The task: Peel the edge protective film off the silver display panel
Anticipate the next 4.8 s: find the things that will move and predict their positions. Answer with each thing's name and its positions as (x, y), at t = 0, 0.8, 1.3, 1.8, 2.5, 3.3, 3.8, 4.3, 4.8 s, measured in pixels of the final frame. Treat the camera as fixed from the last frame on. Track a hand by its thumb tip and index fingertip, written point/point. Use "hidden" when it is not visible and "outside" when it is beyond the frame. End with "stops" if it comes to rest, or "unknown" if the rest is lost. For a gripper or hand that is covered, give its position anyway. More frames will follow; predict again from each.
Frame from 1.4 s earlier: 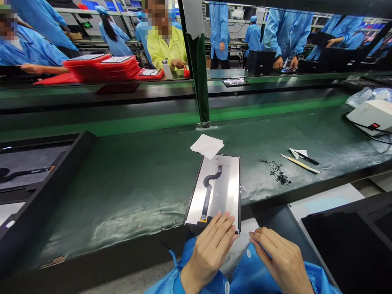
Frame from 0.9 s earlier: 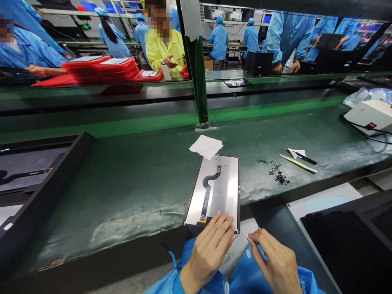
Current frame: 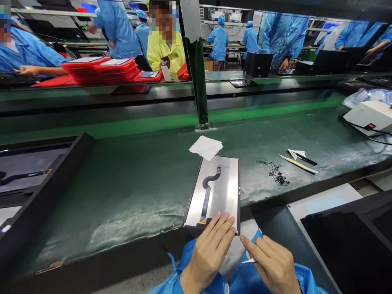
right hand: (252, 248)/(240, 237) (252, 247)/(240, 236) (252, 248)/(240, 237) (251, 251)/(240, 237) (254, 248)/(242, 233) (253, 249)/(241, 233) (255, 246)/(242, 233) (258, 238)/(242, 232) (259, 239)/(241, 233)

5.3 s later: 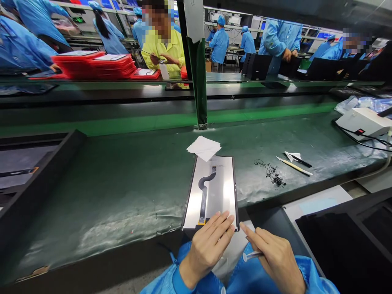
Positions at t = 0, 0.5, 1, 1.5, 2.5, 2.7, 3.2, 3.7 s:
silver display panel with flex cable: (212, 193) (211, 194) (212, 193) (207, 195) stops
metal tweezers: (254, 254) (252, 256) (258, 240) (251, 225) (234, 222) (233, 222) (233, 224) (234, 230)
left hand: (230, 233)/(234, 229) (230, 232)/(235, 229) (230, 231)/(235, 229) (218, 238)/(226, 234) (211, 243)/(219, 237) (211, 242)/(219, 237) stops
right hand: (256, 238)/(240, 226) (254, 236)/(238, 227) (259, 228)/(247, 219) (249, 229)/(245, 230) (240, 223)/(232, 224) (239, 222)/(233, 229) (233, 222)/(236, 234) (234, 230)/(241, 240)

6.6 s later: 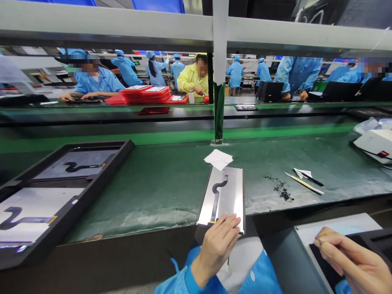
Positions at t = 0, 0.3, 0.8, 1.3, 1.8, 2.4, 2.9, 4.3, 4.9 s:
metal tweezers: (317, 240) (283, 218) (251, 230) (249, 234) (250, 232) (252, 233) (253, 234) (268, 232) (274, 232)
left hand: (236, 232)/(241, 232) (246, 225)/(248, 224) (242, 218)/(247, 225) (237, 223)/(242, 232) (237, 224)/(242, 232) (241, 224)/(246, 232) (239, 234)/(243, 218) (237, 225)/(246, 215) (240, 224)/(248, 213)
right hand: (317, 244)/(319, 254) (285, 217)/(285, 230) (254, 229)/(254, 242) (251, 229)/(250, 241) (253, 231)/(251, 242) (255, 231)/(250, 241) (256, 232)/(252, 244) (270, 229)/(267, 242) (276, 228)/(270, 240)

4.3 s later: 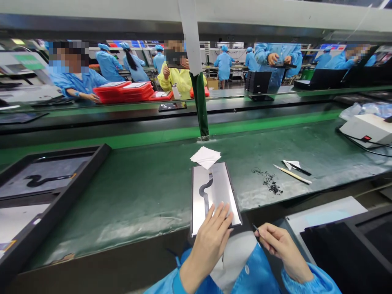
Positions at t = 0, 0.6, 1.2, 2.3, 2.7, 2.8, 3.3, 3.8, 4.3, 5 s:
metal tweezers: (257, 229) (263, 228) (269, 226) (284, 218) (290, 216) (291, 216) (300, 213) (309, 210) (311, 211) (238, 229)
left hand: (226, 226)/(235, 214) (229, 224)/(236, 212) (228, 223)/(236, 211) (222, 222)/(231, 202) (221, 223)/(231, 202) (221, 224)/(231, 203) (221, 224)/(231, 202) (220, 225)/(231, 203) (223, 225)/(231, 204) (230, 215)/(233, 222)
right hand: (259, 227)/(256, 239) (264, 225)/(260, 236) (271, 224)/(264, 234) (287, 217)/(279, 224) (292, 216)/(284, 222) (293, 216)/(286, 223) (302, 212)/(294, 218) (310, 210)/(301, 213) (311, 213)/(302, 216) (239, 226)/(245, 242)

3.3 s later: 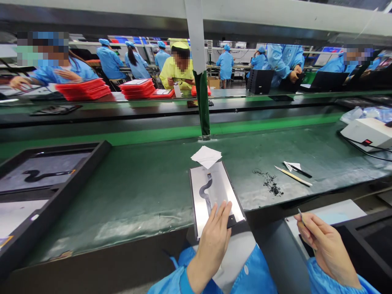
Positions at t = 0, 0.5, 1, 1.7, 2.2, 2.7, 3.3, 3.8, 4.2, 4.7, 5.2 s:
metal tweezers: (301, 215) (310, 212) (312, 213) (238, 230) (241, 229) (243, 226) (239, 230) (243, 229) (248, 227) (254, 225) (257, 225)
left hand: (221, 224)/(232, 203) (220, 225)/(231, 203) (223, 225)/(231, 205) (231, 215)/(233, 222) (231, 221)/(236, 229) (230, 220)/(236, 227) (209, 232)/(217, 215) (207, 227)/(218, 215) (209, 226)/(220, 214) (210, 224)/(224, 212) (213, 223)/(225, 211)
right hand: (304, 214)/(295, 220) (312, 212)/(302, 215) (313, 215)/(303, 218) (239, 227)/(245, 243) (241, 228)/(241, 241) (240, 231)/(237, 238) (242, 229)/(234, 237) (244, 226)/(238, 234) (249, 225)/(243, 234) (257, 223)/(249, 232) (260, 222)/(252, 230)

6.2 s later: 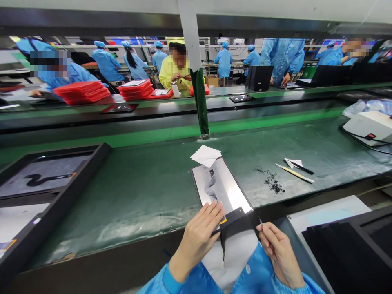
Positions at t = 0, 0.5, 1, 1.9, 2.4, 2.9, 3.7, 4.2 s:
metal tweezers: (261, 223) (252, 219) (249, 222) (244, 224) (244, 222) (248, 219) stops
left hand: (213, 223)/(225, 211) (224, 229)/(226, 212) (229, 224)/(235, 210) (215, 224)/(227, 211) (222, 224)/(227, 210) (225, 222)/(228, 207) stops
right hand: (263, 222)/(256, 230) (255, 222)/(249, 226) (251, 224)/(247, 229) (247, 225)/(241, 229) (247, 224)/(242, 229) (249, 222)/(245, 224) (251, 221)/(244, 223) (252, 222)/(244, 226)

